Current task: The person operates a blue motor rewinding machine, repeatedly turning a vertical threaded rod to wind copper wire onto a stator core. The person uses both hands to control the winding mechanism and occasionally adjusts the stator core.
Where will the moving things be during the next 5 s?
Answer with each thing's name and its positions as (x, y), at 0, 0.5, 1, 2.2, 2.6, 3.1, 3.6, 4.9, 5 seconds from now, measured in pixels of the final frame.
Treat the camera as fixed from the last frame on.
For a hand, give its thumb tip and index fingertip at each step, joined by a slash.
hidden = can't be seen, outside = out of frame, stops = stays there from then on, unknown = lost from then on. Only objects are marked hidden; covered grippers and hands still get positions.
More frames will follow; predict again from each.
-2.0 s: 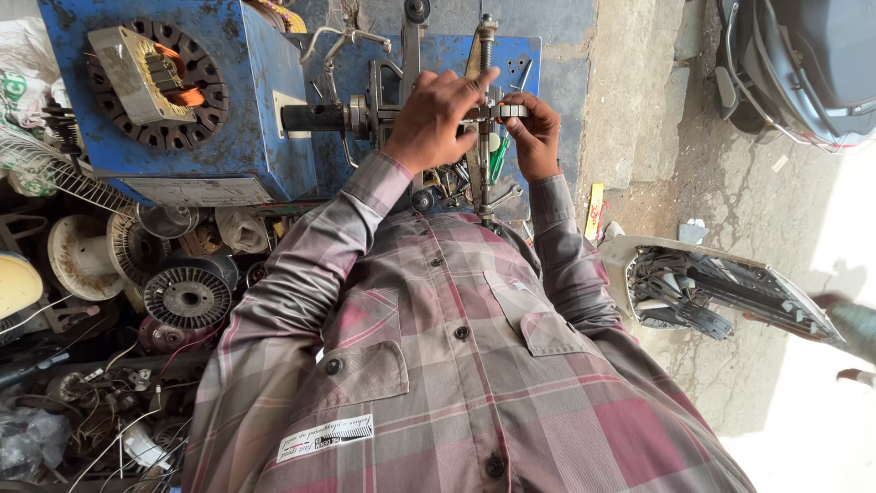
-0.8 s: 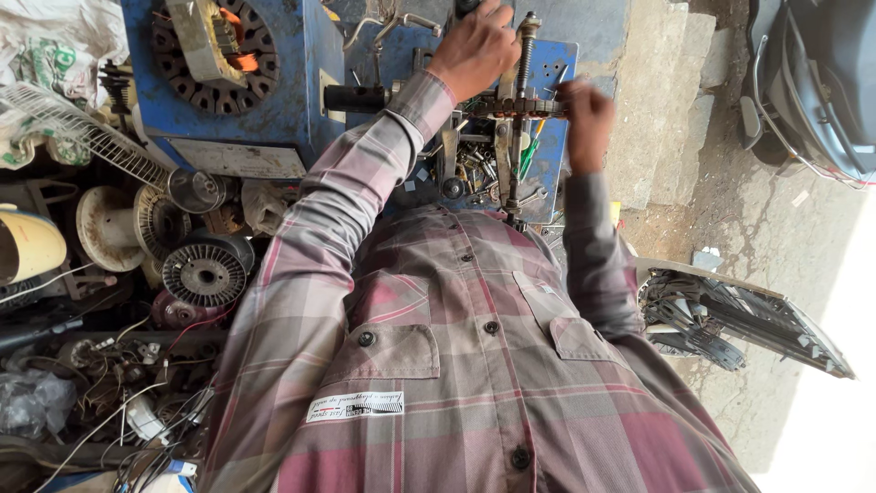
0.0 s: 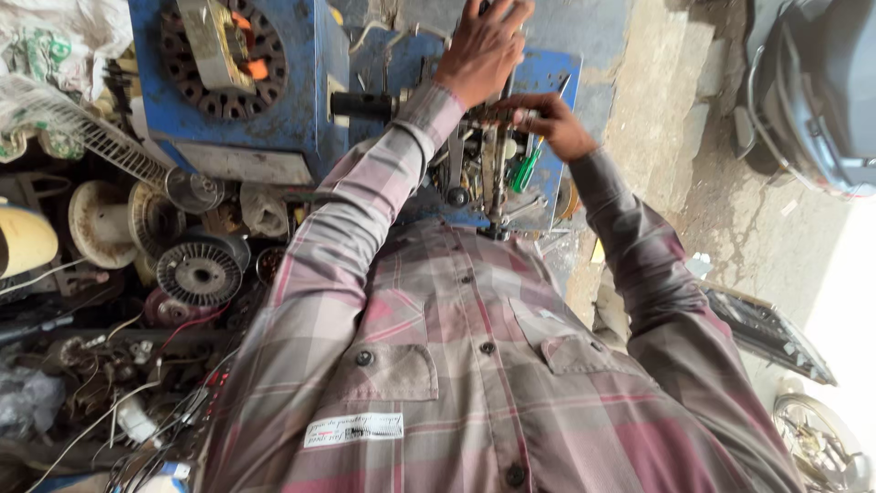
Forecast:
round stator core with copper windings: (506, 116) (500, 115) (502, 117) (494, 109) (492, 106) (490, 103) (493, 107) (492, 113) (492, 114)
threaded metal rod with spring: (502, 129) (496, 130) (492, 129) (482, 123) (482, 119) (480, 118) (482, 120) stops
left hand: (522, 49)/(505, 52) (528, 61)/(517, 57) (50, 112)/(52, 82) (343, 174)/(370, 163) (369, 191)/(364, 190) (370, 182)/(374, 186) (281, 176)/(282, 184) (130, 91)/(135, 85) (132, 92)/(133, 85)
right hand: (510, 118)/(496, 107) (507, 114)/(489, 104) (530, 51)/(508, 71) (501, 46)/(489, 66) (489, 54)/(480, 64) stops

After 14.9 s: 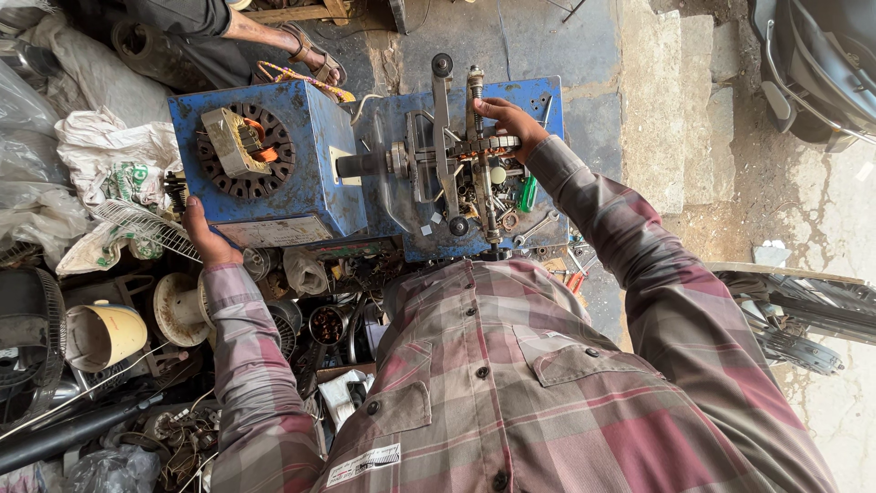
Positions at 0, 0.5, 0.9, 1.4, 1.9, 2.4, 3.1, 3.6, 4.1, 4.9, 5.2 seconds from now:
threaded metal rod with spring: (483, 157) (483, 159) (482, 160) (483, 159) (483, 159) (483, 159) (484, 160) (484, 159) (483, 160) (508, 160) (508, 160)
left hand: (187, 194)/(192, 186) (189, 195)/(198, 188) (187, 197)/(195, 190) (188, 196)/(194, 190) (188, 196)/(194, 190) (188, 196)/(193, 189) (189, 195)/(192, 191) (190, 195)/(193, 192) (189, 193)/(192, 190) (488, 203)/(488, 174) (567, 141)/(568, 117)
right hand: (476, 98)/(476, 103) (474, 102)/(473, 105) (475, 103)/(473, 105) (475, 102)/(472, 104) (476, 102)/(473, 106) (475, 102)/(474, 106) (477, 101)/(476, 105) (477, 101)/(477, 105) (478, 101)/(478, 105) (477, 153)/(489, 126) (497, 129)/(515, 103)

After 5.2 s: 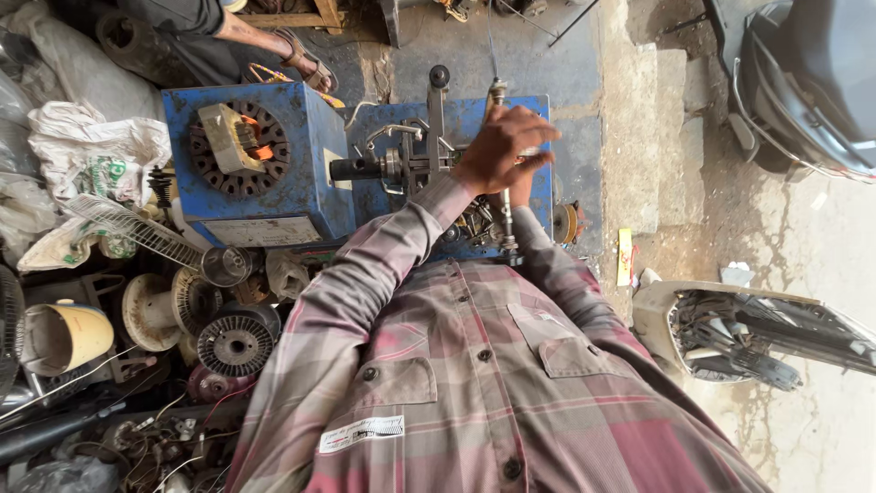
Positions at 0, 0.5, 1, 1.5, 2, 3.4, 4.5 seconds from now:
round stator core with copper windings: (486, 159) (495, 167) (509, 178) (499, 180) (509, 166) (504, 154) (485, 170)
threaded metal rod with spring: (504, 185) (504, 185) (504, 185) (504, 185) (504, 185) (496, 169) (485, 183)
left hand: (555, 156)/(557, 134) (455, 185)/(456, 172) (495, 192)/(491, 192) (489, 215)/(492, 208) (484, 178)/(475, 183) (492, 105)/(491, 103) (497, 126)/(493, 122)
right hand: (487, 142)/(505, 118) (484, 173)/(504, 149) (502, 188)/(522, 157) (522, 172)/(514, 157) (493, 205)/(498, 176) (514, 135)/(516, 126) (488, 174)/(484, 168)

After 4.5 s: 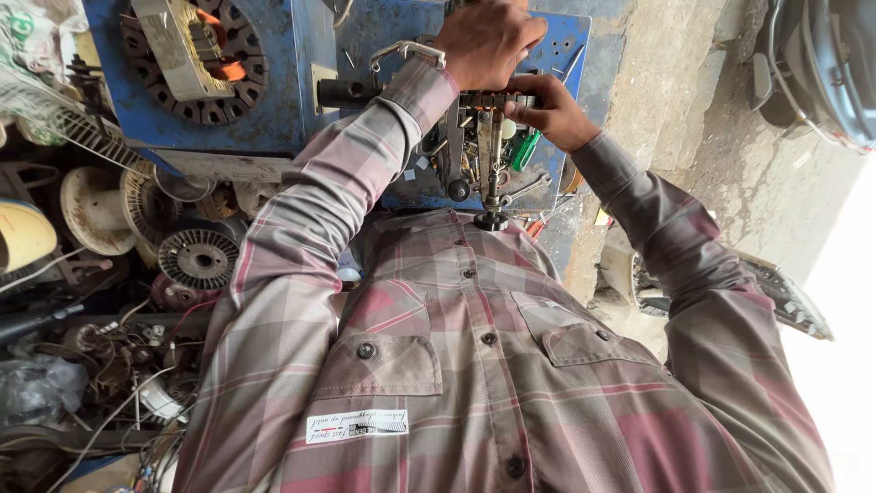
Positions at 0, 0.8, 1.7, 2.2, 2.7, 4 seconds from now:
round stator core with copper windings: (497, 101) (499, 81) (495, 79) (496, 79) (494, 76) (493, 85)
threaded metal rod with spring: (494, 118) (488, 94) (488, 94) (485, 91) (483, 88) (484, 99)
left hand: (521, 50)/(517, 43) (230, 214)/(183, 191) (177, 160)/(169, 158) (373, 164)/(367, 171) (353, 170)/(347, 171) (119, 91)/(128, 91)
right hand: (501, 110)/(496, 99) outside/(539, 3) (511, 8)/(498, 28) (480, 33)/(485, 25) (478, 35)/(485, 22) (481, 40)/(485, 30)

